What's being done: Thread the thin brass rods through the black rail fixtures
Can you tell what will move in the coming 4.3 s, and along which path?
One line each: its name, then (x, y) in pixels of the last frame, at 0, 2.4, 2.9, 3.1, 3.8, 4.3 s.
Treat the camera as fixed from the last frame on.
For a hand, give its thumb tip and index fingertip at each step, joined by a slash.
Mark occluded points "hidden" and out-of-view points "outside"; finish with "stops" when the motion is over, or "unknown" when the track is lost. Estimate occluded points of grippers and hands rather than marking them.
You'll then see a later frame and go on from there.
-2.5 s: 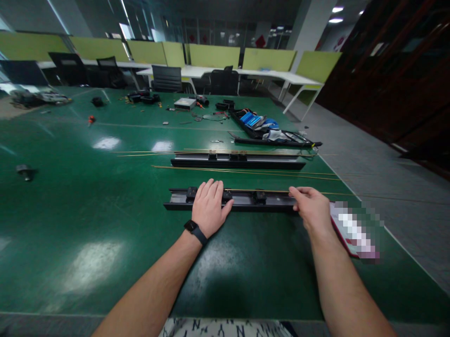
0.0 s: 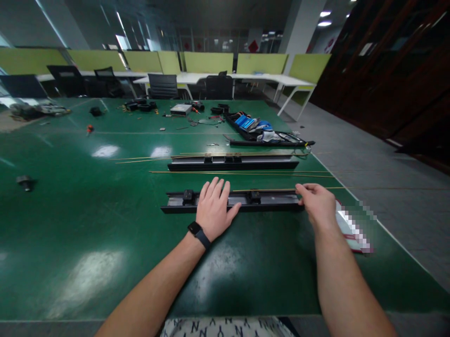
single thin brass rod: (294, 189) hidden (277, 174) (264, 173) (235, 173) (231, 175)
left hand: (239, 203)/(231, 184) (266, 218)/(261, 191) (244, 231)/(241, 202) (236, 233)/(232, 204) (232, 233)/(230, 207) (231, 233)/(229, 213)

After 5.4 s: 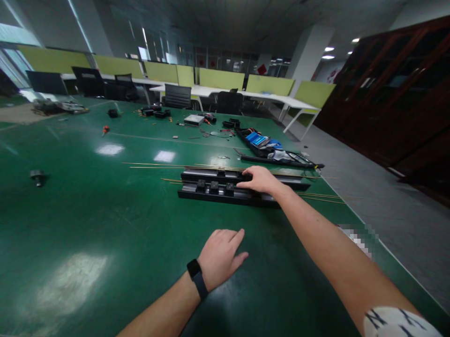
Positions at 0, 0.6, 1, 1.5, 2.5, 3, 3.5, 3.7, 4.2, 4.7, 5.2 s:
black rail with low guide blocks: (243, 178) (243, 177) (246, 160) (242, 214) (219, 255) (217, 249) (216, 249) (217, 249) (222, 247) (222, 246) (223, 244)
bunch of thin brass rods: (225, 169) (225, 170) (224, 144) (205, 201) (182, 242) (177, 240) (182, 234) (180, 233) (182, 233) (183, 231) (183, 227)
left hand: (247, 255)/(246, 233) (247, 254)/(247, 230) (247, 254)/(246, 231) (255, 290)/(256, 260) (227, 275)/(227, 253) (226, 249)/(223, 227) (234, 252)/(228, 231) (236, 254)/(231, 231) (236, 255)/(230, 230) (240, 254)/(233, 229) (243, 252)/(233, 230)
right hand: (239, 185)/(243, 175) (246, 184)/(246, 172) (251, 167)/(257, 156) (246, 231)/(248, 207) (224, 265)/(233, 243) (340, 238)/(356, 226) (363, 248)/(353, 252) (339, 252)/(326, 254) (345, 251)/(337, 243) (321, 256)/(316, 246) (301, 247)/(296, 244)

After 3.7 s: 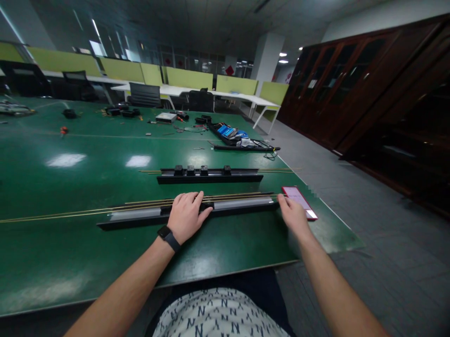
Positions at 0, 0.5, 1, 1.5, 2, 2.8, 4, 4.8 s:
black rail with low guide blocks: (195, 210) (200, 208) (201, 207) (202, 205) (204, 199) stops
bunch of thin brass rods: (163, 203) (165, 202) (166, 202) (165, 202) (170, 196) stops
left hand: (210, 207)/(205, 194) (211, 209)/(205, 194) (214, 209)/(207, 194) (215, 207)/(207, 194) (220, 201)/(212, 189) (220, 201)/(212, 190) (219, 201)/(213, 185) (218, 200)/(210, 184)
right hand: (280, 194)/(275, 202) (284, 194)/(282, 193) (268, 198)/(267, 196) (255, 195)/(254, 196) (256, 188)/(257, 191) (253, 188)/(253, 193) (247, 187)/(246, 196) (257, 187)/(257, 187)

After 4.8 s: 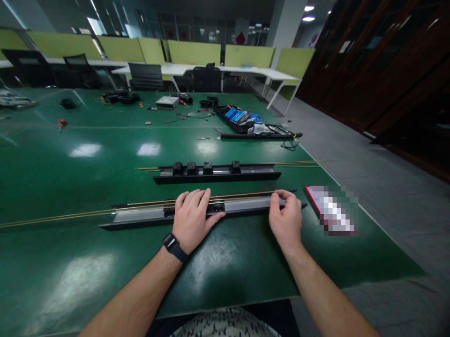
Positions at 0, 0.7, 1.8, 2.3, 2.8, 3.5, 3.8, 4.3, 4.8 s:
bunch of thin brass rods: (162, 204) (150, 206) (132, 207) (132, 208) (134, 209) (139, 204) stops
left hand: (223, 212)/(213, 191) (223, 213)/(213, 191) (220, 208)/(213, 191) (220, 209)/(213, 192) (232, 217)/(219, 196) (232, 213)/(220, 190) (227, 211)/(218, 190) stops
right hand: (275, 195)/(275, 194) (252, 201)/(251, 192) (227, 212)/(220, 198) (227, 211)/(223, 196) (240, 204)/(234, 200) (236, 190)/(234, 196) (236, 190)/(236, 196) (231, 199)/(232, 205) (231, 200)/(231, 205)

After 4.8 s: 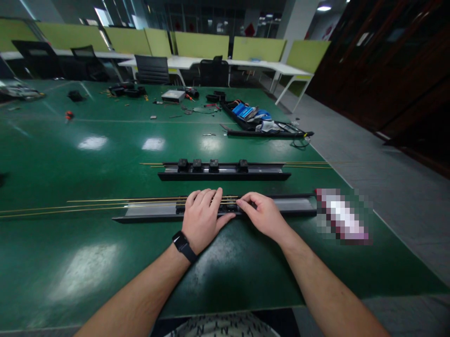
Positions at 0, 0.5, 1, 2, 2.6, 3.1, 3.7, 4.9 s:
right hand: (238, 201)/(239, 207) (241, 201)/(241, 207) (244, 201)/(245, 208) (246, 200)/(250, 209) (245, 201)/(250, 209) (247, 201)/(251, 206) (247, 202)/(252, 204) (245, 206)/(245, 204)

